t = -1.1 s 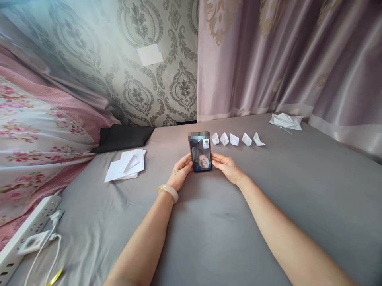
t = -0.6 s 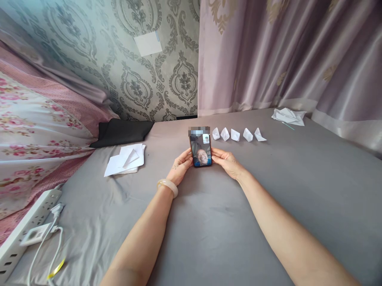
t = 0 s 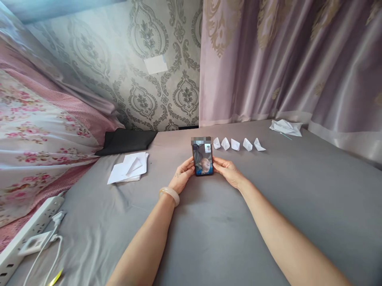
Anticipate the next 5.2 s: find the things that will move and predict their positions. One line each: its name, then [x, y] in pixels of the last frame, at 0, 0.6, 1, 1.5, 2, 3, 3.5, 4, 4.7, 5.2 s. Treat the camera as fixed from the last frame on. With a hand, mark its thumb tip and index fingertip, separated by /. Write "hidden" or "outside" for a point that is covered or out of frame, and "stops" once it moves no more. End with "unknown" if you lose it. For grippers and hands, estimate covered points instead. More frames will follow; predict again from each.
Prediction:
right hand: [211, 163]/[207, 156] [211, 169]/[207, 158] [212, 172]/[206, 159] [213, 167]/[207, 159] [212, 168]/[206, 158] [212, 171]/[207, 158] [212, 167]/[207, 159] stops

